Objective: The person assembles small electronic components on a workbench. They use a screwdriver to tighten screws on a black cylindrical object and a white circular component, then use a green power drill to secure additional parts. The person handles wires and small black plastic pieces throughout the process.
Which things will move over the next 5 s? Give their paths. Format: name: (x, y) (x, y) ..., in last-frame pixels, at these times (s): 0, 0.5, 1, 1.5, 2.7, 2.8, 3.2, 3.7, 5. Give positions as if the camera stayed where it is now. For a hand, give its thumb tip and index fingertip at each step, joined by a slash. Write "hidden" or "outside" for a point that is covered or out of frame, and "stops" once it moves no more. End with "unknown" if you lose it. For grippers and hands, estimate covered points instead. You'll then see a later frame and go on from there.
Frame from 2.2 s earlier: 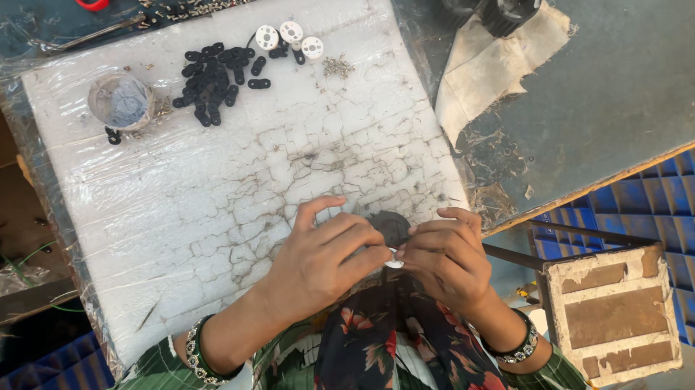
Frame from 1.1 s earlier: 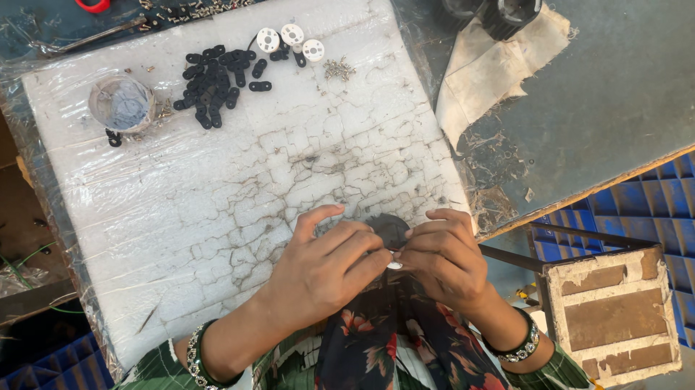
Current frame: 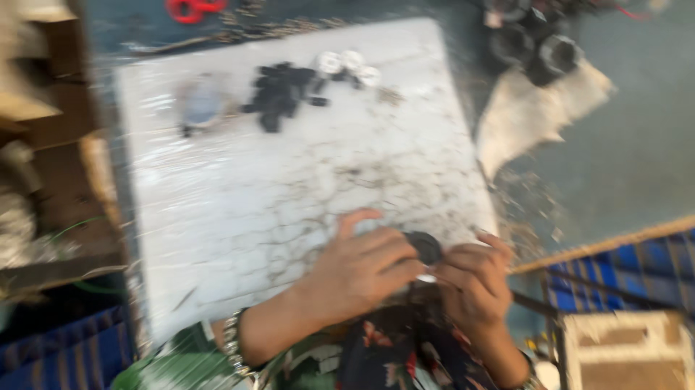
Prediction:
white round LED board: (426, 277) (423, 275) hidden hidden hidden hidden hidden hidden (411, 267)
thin paste applicator stick: hidden hidden (215, 99) (193, 82) (224, 74) (221, 75) (191, 71) (211, 76) (346, 88)
left hand: (405, 276)/(415, 272) (405, 268)/(412, 266) (409, 264)/(409, 260) (404, 262)/(410, 254) (405, 261)/(410, 254) (405, 260)/(410, 253) (406, 260)/(411, 253) (404, 261)/(409, 257) (391, 266)/(396, 260)
right hand: (435, 268)/(438, 274) (392, 174)/(392, 154) (230, 95)/(222, 88) (205, 79)/(199, 73) (229, 47)/(230, 47) (227, 49)/(228, 47) (198, 71)/(196, 67) (218, 73)/(217, 69) (370, 63)/(366, 60)

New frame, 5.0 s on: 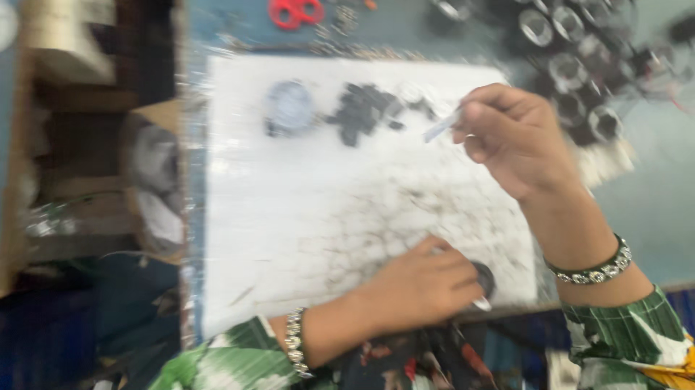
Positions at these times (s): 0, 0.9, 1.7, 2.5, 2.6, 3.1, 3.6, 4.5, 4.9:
white round LED board: (481, 303) (472, 304) (472, 304) (471, 308) (472, 308) (474, 309) (476, 306) (480, 300) (473, 289)
thin paste applicator stick: (443, 127) (483, 307) (481, 315) (478, 316) (479, 316) (477, 230) (286, 94) hidden hidden
left hand: (458, 300)/(465, 295) (459, 312)/(456, 297) (457, 309)/(457, 298) (453, 310)/(457, 302) (453, 310)/(458, 303) (455, 311)/(454, 301) (449, 295)/(455, 290) (463, 310)/(467, 294) (464, 294)/(466, 281)
right hand: (476, 111)/(470, 106) (509, 312)/(513, 306) (507, 320)/(511, 317) (505, 319)/(508, 327) (509, 321)/(512, 330) (513, 235)/(515, 227) (304, 97)/(300, 93) (509, 287)/(507, 275) (478, 299)/(487, 284)

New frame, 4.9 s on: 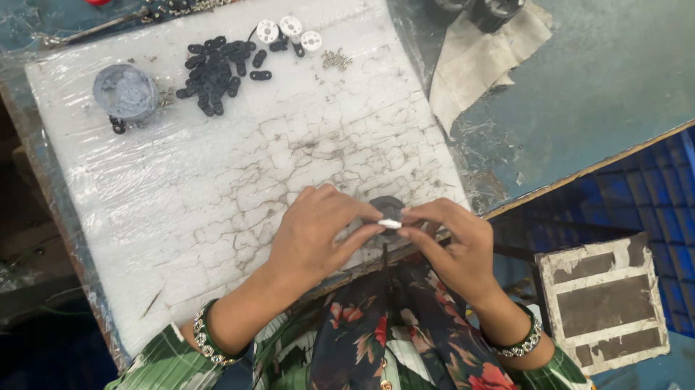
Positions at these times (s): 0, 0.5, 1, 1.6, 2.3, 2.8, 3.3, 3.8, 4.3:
white round LED board: (390, 223) (392, 219) (390, 215) (385, 212) (389, 217) (387, 223) (386, 228) (387, 233) (390, 247)
black cylindrical lamp housing: (387, 213) (387, 213) (387, 213) (387, 213) (387, 213) (389, 222) (387, 230) (390, 237) (394, 252)
left hand: (377, 232)/(374, 218) (378, 225)/(380, 215) (380, 222)/(377, 210) (380, 246)/(380, 214) (370, 247)/(381, 213) (369, 246)/(376, 220) (365, 248)/(371, 229) (362, 248)/(385, 236) (365, 264)/(388, 249)
right hand: (403, 231)/(407, 213) (405, 221)/(411, 212) (400, 223)/(403, 205) (398, 230)/(401, 203) (396, 235)/(400, 208) (395, 234)/(395, 212) (418, 273)/(415, 271) (389, 282)/(396, 282) (397, 276)/(399, 263)

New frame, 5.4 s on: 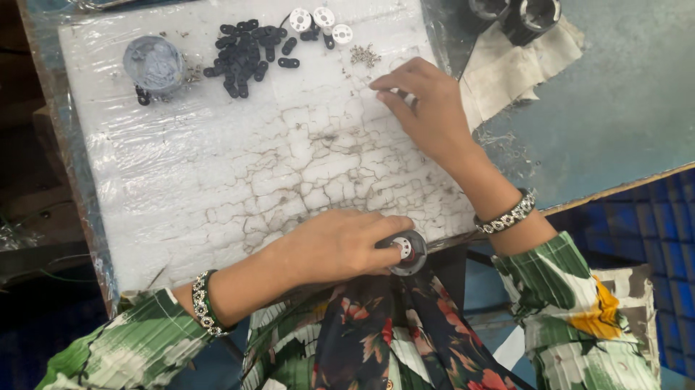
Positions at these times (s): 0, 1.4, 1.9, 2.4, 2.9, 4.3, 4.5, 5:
green electric screwdriver: hidden hidden hidden hidden hidden (546, 277) (539, 274) (525, 265)
left hand: (382, 274)/(400, 252) (380, 270)/(397, 254) (388, 261)/(398, 251) stops

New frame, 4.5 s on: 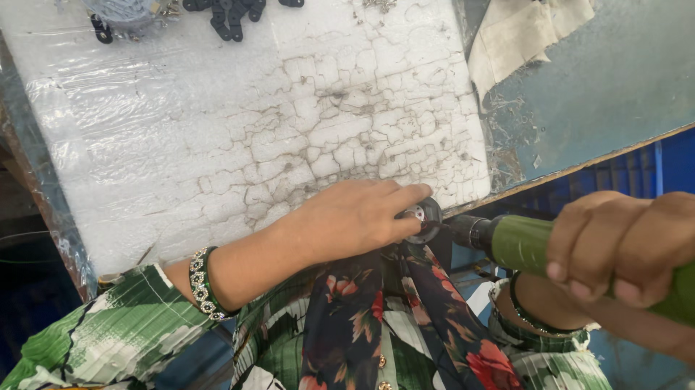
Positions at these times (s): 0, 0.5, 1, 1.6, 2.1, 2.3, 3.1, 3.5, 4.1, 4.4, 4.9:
green electric screwdriver: (576, 256) (569, 248) (558, 249) (564, 257) (559, 268) (563, 268) (563, 260) (562, 255) (596, 216) (604, 224) (617, 206)
left hand: (399, 234)/(405, 222) (394, 234)/(404, 224) (393, 233)/(409, 220) (396, 235)/(404, 220) (398, 232)/(403, 221) (400, 232)/(399, 221) (398, 230)/(399, 216) (399, 231)/(398, 217) (393, 229)/(413, 212) (393, 241)/(417, 191) (386, 244)/(417, 202)
right hand: (633, 314)/(646, 296) (593, 275)/(600, 270) (576, 270)/(582, 261) (619, 249)/(587, 261) (637, 338)/(615, 248) (603, 297)/(596, 253) (605, 308)/(602, 249) (595, 250)/(567, 265) (602, 248)/(666, 228) (651, 236)/(646, 232) outside/(656, 205)

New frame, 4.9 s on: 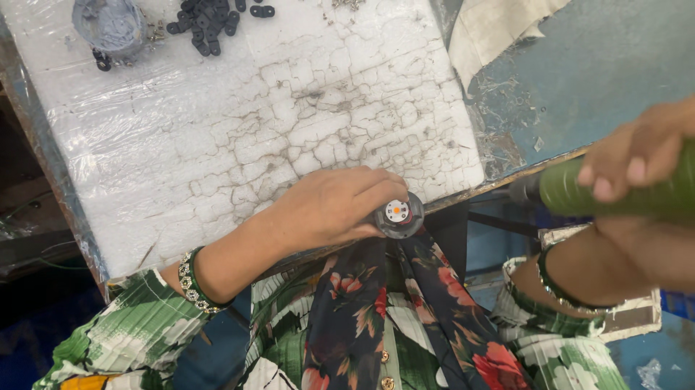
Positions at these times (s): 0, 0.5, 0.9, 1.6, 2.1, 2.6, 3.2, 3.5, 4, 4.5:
white round LED board: (396, 210) (396, 197) (389, 194) (391, 195) (389, 205) (392, 204) (392, 203) (391, 202) (399, 169) (399, 169)
black cylindrical lamp housing: (400, 216) (396, 197) (390, 195) (392, 196) (388, 203) (390, 201) (390, 200) (390, 198) (399, 167) (399, 167)
green electric screwdriver: (614, 186) (549, 11) (533, 6) hidden hidden hidden hidden hidden hidden hidden
left hand: (375, 241)/(399, 197) (375, 229)/(403, 165) (375, 240)/(404, 168) (396, 234)/(402, 165) (377, 234)/(390, 198) (377, 232)/(390, 192) (380, 231)/(390, 193) (384, 228)/(395, 189) (334, 10)/outside (343, 25)/(334, 18)
right hand: outside/(660, 182) outside outside (518, 107)/(530, 33) (383, 239)/(401, 166) (383, 233)/(403, 163) (384, 232)/(404, 164) (385, 231)/(403, 166) (437, 49)/outside unknown

